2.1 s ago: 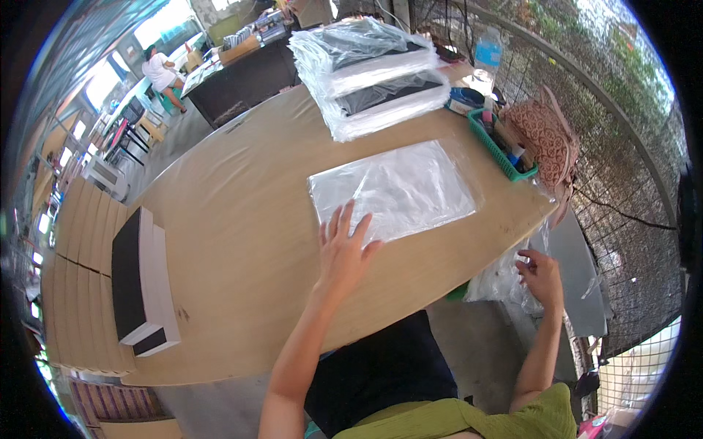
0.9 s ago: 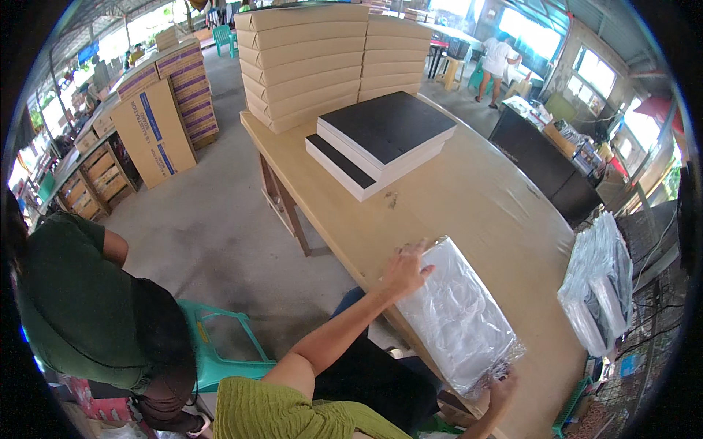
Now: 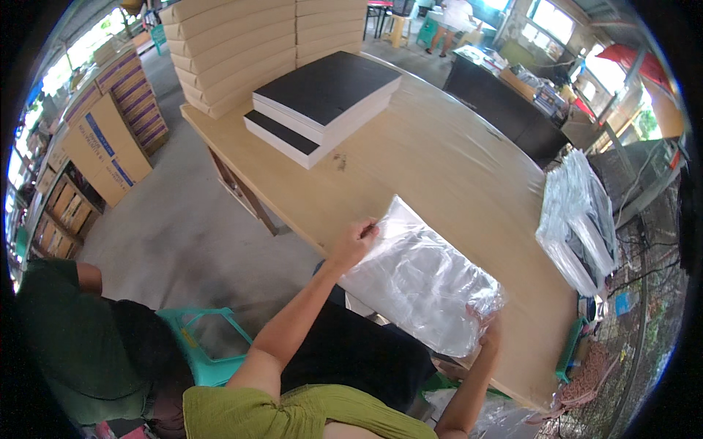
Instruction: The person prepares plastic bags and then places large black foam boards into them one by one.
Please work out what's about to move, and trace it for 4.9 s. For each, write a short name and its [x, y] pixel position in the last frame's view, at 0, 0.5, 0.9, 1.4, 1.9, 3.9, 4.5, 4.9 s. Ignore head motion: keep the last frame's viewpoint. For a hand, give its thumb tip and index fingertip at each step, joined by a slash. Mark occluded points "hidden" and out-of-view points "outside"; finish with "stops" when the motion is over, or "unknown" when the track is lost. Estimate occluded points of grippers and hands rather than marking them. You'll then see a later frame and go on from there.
stack of translucent white plastic bags: [423, 279] [429, 251] [509, 214] [574, 180] [606, 211] [460, 266] stops
clear plastic wrapper bag: [425, 280] [432, 254] [479, 230] [494, 226] [433, 170] [481, 246] [482, 304] [484, 323]
small white paper label: hidden hidden hidden hidden [413, 199] [438, 295] [459, 350] [508, 369]
left hand: [377, 229]/[378, 225] [355, 220]/[360, 214] [446, 222]/[420, 142] [475, 217]/[471, 194] [393, 113]/[397, 117] [422, 232]/[418, 229] [428, 243]/[427, 228] [463, 277]/[460, 260]
right hand: [477, 305]/[484, 296] [489, 261]/[500, 248] [550, 203]/[556, 196] [629, 138]/[639, 124] [653, 163]/[663, 146] [514, 274]/[506, 272] [510, 303]/[507, 299] [523, 299]/[520, 294]

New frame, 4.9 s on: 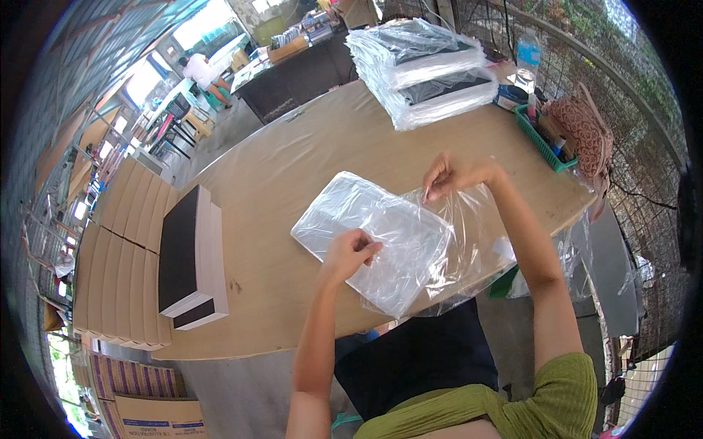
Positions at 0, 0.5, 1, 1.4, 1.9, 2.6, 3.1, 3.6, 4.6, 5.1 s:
clear plastic wrapper bag: [434, 252] [454, 235] [494, 242] [499, 243] [474, 259] [371, 255] [352, 266] [341, 273] [402, 222] [418, 216]
small white paper label: [504, 249] [506, 261] [549, 248] [554, 250] [531, 278] [427, 223] [389, 210] [371, 230] [445, 244] [486, 251]
left hand: [376, 248]/[365, 237] [360, 266]/[362, 258] [414, 256]/[426, 232] [423, 275]/[433, 260] [457, 282]/[467, 257] [402, 254]/[411, 212] [372, 254]/[378, 220] [369, 247]/[364, 219] [356, 310]/[357, 300] [445, 281]/[414, 245]
right hand: [432, 201]/[426, 200] [392, 262]/[399, 233] [439, 267]/[447, 249] [447, 263]/[455, 237] [402, 312]/[388, 287] [378, 351]/[354, 340] [402, 204]/[407, 197] [397, 190]/[395, 198] [451, 146]/[447, 141] [499, 250]/[503, 229]

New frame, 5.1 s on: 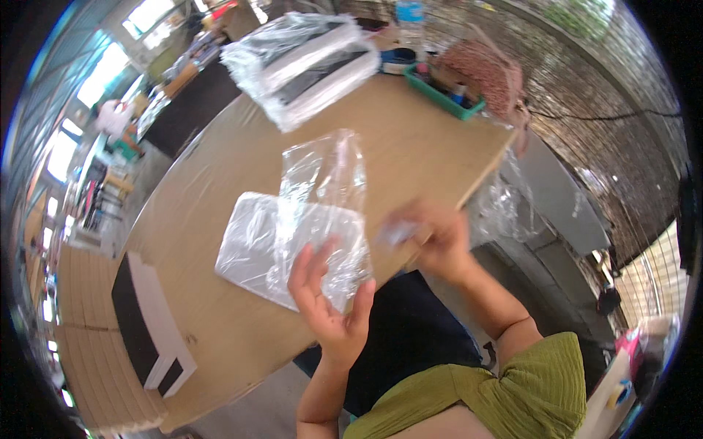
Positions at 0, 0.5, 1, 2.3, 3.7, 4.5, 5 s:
clear plastic wrapper bag: [323, 214] [323, 214] [323, 214] [298, 201] [302, 232] [291, 259] [300, 269]
left hand: [355, 283]/[305, 259] [336, 306]/[319, 293] [301, 323]/[279, 308] [261, 277]/[255, 260] [191, 251]/[198, 253] [205, 307]/[215, 307] [238, 342]/[238, 347]
right hand: [414, 227]/[409, 204] [492, 201]/[493, 196] [493, 223]/[496, 206] [335, 175]/[328, 170] [327, 138]/[319, 136] [345, 179]/[353, 177] [388, 234]/[388, 220]

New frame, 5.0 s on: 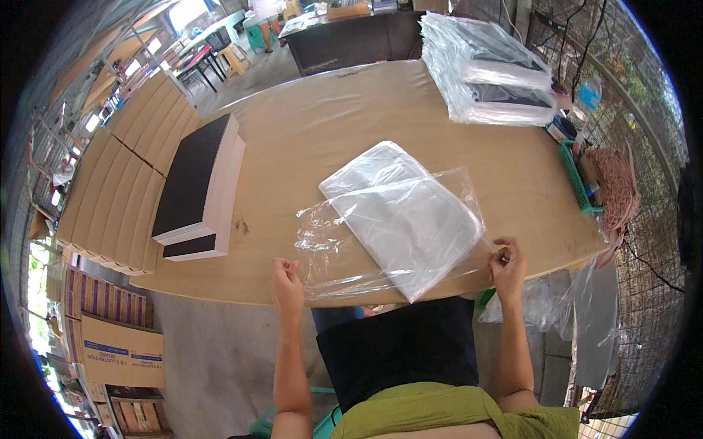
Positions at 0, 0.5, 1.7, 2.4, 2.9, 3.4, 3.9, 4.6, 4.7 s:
clear plastic wrapper bag: [393, 236] [386, 245] [383, 246] [391, 242] [390, 244] [391, 234] [392, 207] [398, 224] [401, 218]
left hand: [295, 260]/[289, 265] [425, 237]/[424, 206] [298, 236]/[278, 216] [360, 247]/[351, 217] [377, 304]/[396, 305] [346, 290]/[356, 288] [311, 224]/[300, 195] [336, 206]/[352, 199] [348, 224]/[361, 206]
right hand: [488, 256]/[496, 245] [436, 219]/[435, 189] [424, 230]/[430, 198] [437, 221]/[441, 191] [397, 195]/[397, 182] [402, 183]/[404, 178] [469, 156]/[464, 140] [451, 196]/[444, 186] [453, 201]/[445, 190]

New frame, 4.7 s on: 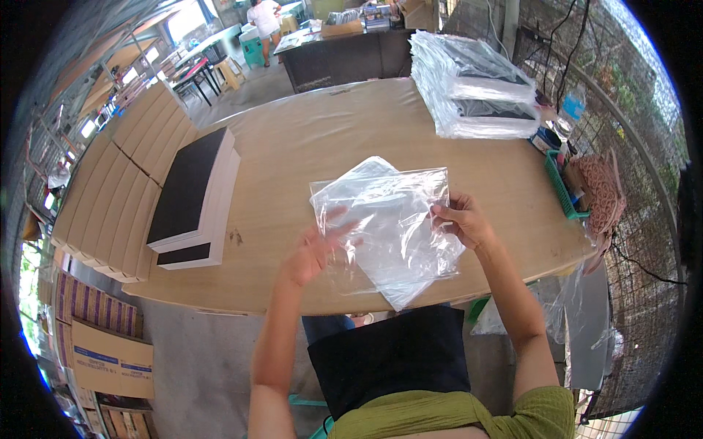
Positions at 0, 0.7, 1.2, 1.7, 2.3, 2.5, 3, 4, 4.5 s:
clear plastic wrapper bag: [384, 229] [398, 264] [472, 208] [512, 197] [533, 193] [553, 193] [555, 211] stops
green plastic basket of supplies: [567, 184] [567, 184] [567, 184] [567, 184] [572, 178] [579, 174] [559, 187] stops
left hand: [334, 235]/[346, 218] [323, 247]/[345, 229] [445, 224]/[409, 200] [500, 208]/[503, 179] [527, 196]/[524, 168] [546, 193]/[535, 160] [541, 230]/[545, 204] [332, 301]/[317, 278] [319, 300]/[302, 277]
right hand: [434, 211]/[426, 202] [450, 238]/[439, 237] [501, 233]/[502, 223] [563, 237]/[570, 224] [580, 214]/[584, 207] [586, 211]/[591, 204] [563, 224]/[568, 215] unknown

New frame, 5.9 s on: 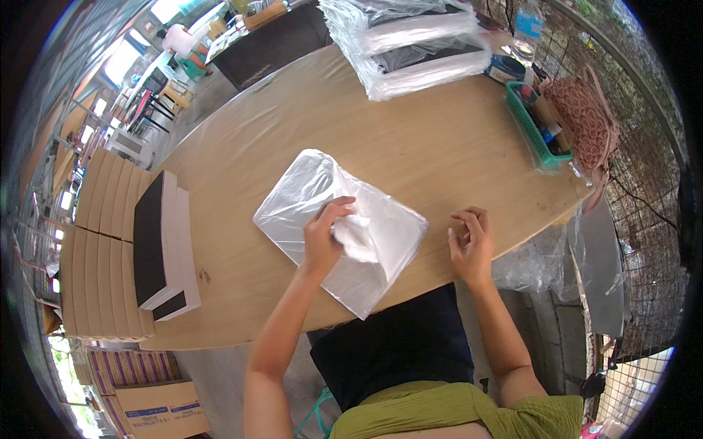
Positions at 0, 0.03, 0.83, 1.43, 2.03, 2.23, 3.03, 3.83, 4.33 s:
stack of translucent white plastic bags: [344, 232] [343, 232] [311, 260] [310, 268] [319, 241] [327, 233] [318, 241] [328, 235] [320, 239]
left hand: [348, 225]/[350, 214] [344, 228]/[343, 216] [253, 345]/[257, 333] [271, 346]/[250, 322] [263, 308]/[243, 284] [268, 307]/[242, 283] [273, 306]/[252, 283] [272, 304]/[239, 284] [262, 304]/[241, 287]
right hand: [452, 231]/[456, 216] [450, 230]/[454, 215] [393, 221]/[406, 190] [360, 210]/[365, 191] [372, 191]/[373, 169] [297, 289]/[287, 271] [310, 239]/[301, 227] [350, 258]/[343, 240] [283, 289]/[268, 274]

